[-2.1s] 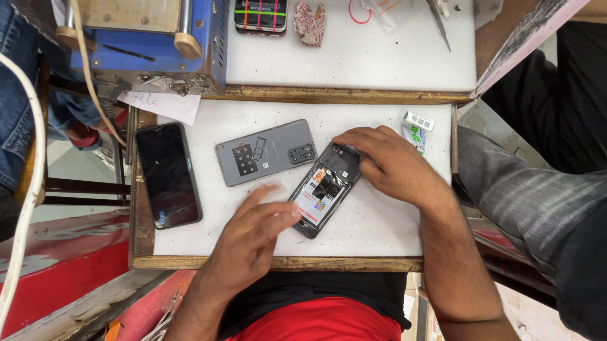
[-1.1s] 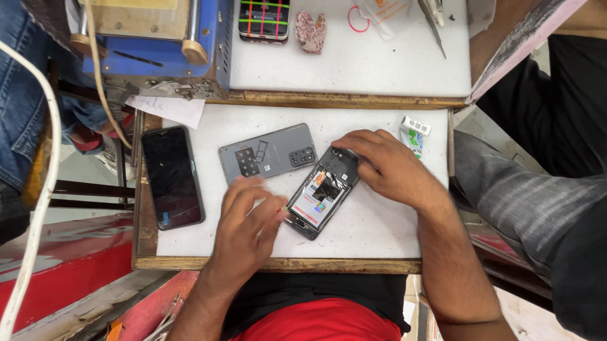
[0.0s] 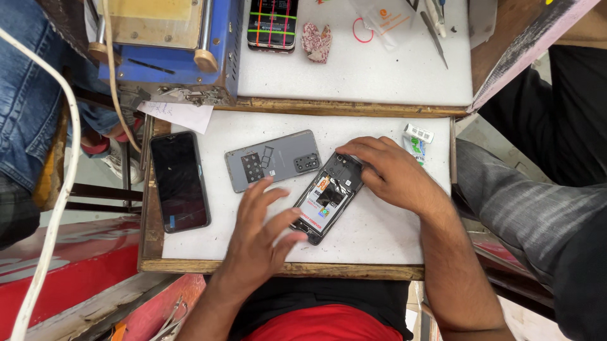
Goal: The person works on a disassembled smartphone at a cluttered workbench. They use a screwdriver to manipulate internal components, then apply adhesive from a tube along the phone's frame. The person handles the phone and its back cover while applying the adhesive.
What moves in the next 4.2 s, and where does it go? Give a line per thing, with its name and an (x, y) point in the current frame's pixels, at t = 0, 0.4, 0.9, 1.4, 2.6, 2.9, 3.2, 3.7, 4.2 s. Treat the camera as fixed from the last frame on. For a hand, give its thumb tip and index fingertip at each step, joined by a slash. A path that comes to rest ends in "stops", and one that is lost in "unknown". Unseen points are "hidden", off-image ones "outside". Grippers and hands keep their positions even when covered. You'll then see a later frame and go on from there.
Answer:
red and white precision screwdriver: hidden hidden hidden (221, 159) (243, 214) (248, 223) (268, 233) (275, 228) (283, 223)
left hand: (294, 231)/(296, 214) (288, 230)/(298, 219) (284, 226)/(296, 215) (227, 160)/(200, 142) (255, 218)/(222, 195) (260, 227)/(229, 210) (277, 232)/(275, 226) (278, 237)/(289, 223) (280, 233)/(287, 213)

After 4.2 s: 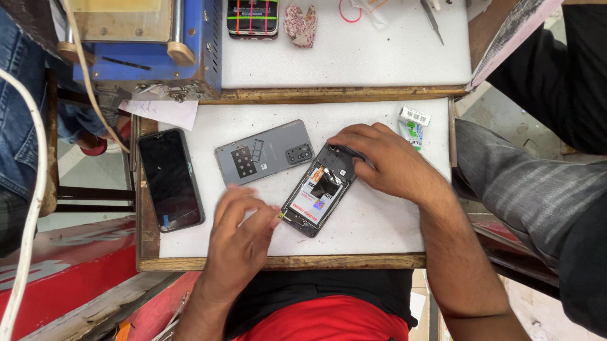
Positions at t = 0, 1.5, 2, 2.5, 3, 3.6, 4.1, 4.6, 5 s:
red and white precision screwdriver: (277, 217) hidden (255, 217) (224, 186) (193, 156) (189, 149) (186, 153) (198, 163) (274, 189)
opened smartphone with exposed battery: (320, 189) (323, 188) (323, 187) (328, 167) stops
left hand: (275, 227)/(280, 207) (277, 228)/(284, 212) (271, 220)/(268, 196) (314, 219)/(305, 180) (200, 157)/(172, 142) (198, 150)/(158, 129) (195, 151)/(156, 136) (210, 163)/(170, 146) (285, 189)/(258, 165)
right hand: (357, 164)/(332, 142) (357, 181)/(331, 142) (353, 190)/(326, 135) (351, 158)/(344, 108) (363, 147)/(343, 103) (364, 149)/(342, 107) (364, 151)/(342, 110) stops

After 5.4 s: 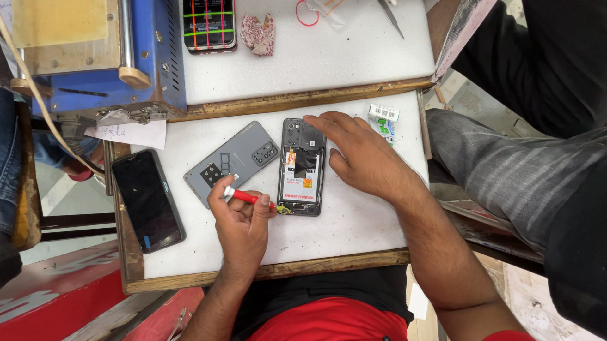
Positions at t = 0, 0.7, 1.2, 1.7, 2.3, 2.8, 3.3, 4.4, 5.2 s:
red and white precision screwdriver: (254, 200) (292, 228) (291, 221) (299, 213) (297, 221) (302, 218) (188, 171) (263, 197) (273, 207)
left hand: (264, 198)/(235, 177) (295, 226)/(293, 225) (289, 236)/(304, 223) (293, 231)/(304, 214) (297, 235)/(316, 223) (292, 235)/(315, 221) (198, 170)/(166, 158) (280, 196)/(247, 171) (289, 205)/(254, 183)

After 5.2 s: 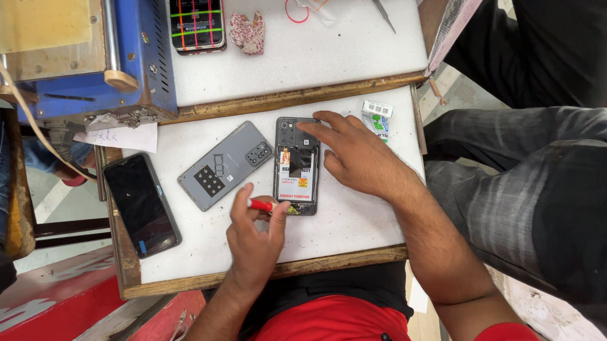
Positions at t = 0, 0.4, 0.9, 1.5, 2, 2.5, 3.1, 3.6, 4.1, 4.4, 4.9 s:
red and white precision screwdriver: (269, 207) (283, 219) (298, 229) (300, 226) (304, 217) (311, 219) (242, 194) (160, 170) (157, 172) (157, 174) (167, 179)
left hand: (285, 204)/(249, 184) (299, 220)/(275, 211) (307, 232)/(310, 231) (299, 240)/(321, 224) (302, 234)/(324, 220) (306, 233)/(332, 222) (253, 193)/(245, 189) (173, 168)/(127, 155) (170, 169)/(123, 157) (171, 170)/(123, 160) (184, 175)/(134, 164)

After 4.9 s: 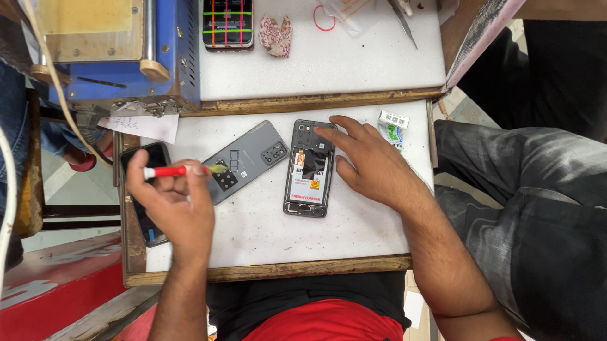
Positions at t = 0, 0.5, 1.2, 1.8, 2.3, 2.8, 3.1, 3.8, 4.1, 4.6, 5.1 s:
red and white precision screwdriver: (182, 171) (183, 167) (182, 166) (238, 183) (229, 185) (248, 195) (248, 200) (288, 215) (304, 216) (323, 216) (330, 215)
left hand: (198, 168)/(152, 154) (196, 164)/(153, 149) (197, 164)/(153, 152) (252, 184)/(206, 162) (243, 186)/(192, 166) (265, 195)/(219, 181) (270, 199)/(221, 190) (301, 209)/(281, 201) (315, 216)/(300, 207) (322, 228)/(341, 217) (323, 221)/(346, 209)
right hand: (346, 163)/(319, 129) (343, 164)/(318, 131) (338, 162)/(318, 130) (289, 196)/(287, 182) (296, 182)/(289, 170) (293, 194)/(291, 183) (296, 194)/(295, 184) (327, 156)/(309, 132) (331, 154)/(311, 133) (336, 156)/(313, 137) (334, 155)/(316, 140)

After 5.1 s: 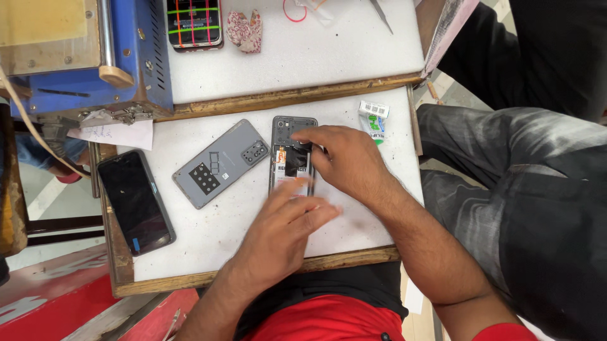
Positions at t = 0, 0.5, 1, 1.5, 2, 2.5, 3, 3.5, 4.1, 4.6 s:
red and white precision screwdriver: (316, 211) (323, 209) (318, 202) (310, 201) (213, 178) (172, 163) (205, 184) (219, 188) (239, 203) (282, 215)
left hand: (309, 217)/(330, 204) (320, 220)/(345, 206) (324, 217)/(347, 202) (316, 211)/(343, 201) (231, 181)/(213, 172) (183, 164)/(142, 146) (223, 183)/(167, 162) (236, 188)/(181, 166) (260, 199)/(213, 196) (293, 214)/(271, 205)
right hand: (317, 149)/(297, 135) (318, 149)/(304, 130) (320, 147)/(308, 127) (316, 146)/(306, 128) (315, 145)/(303, 130) (315, 144)/(302, 131) (283, 189)/(270, 175) (276, 200)/(274, 190) (284, 196)/(268, 171) (305, 159)/(283, 144)

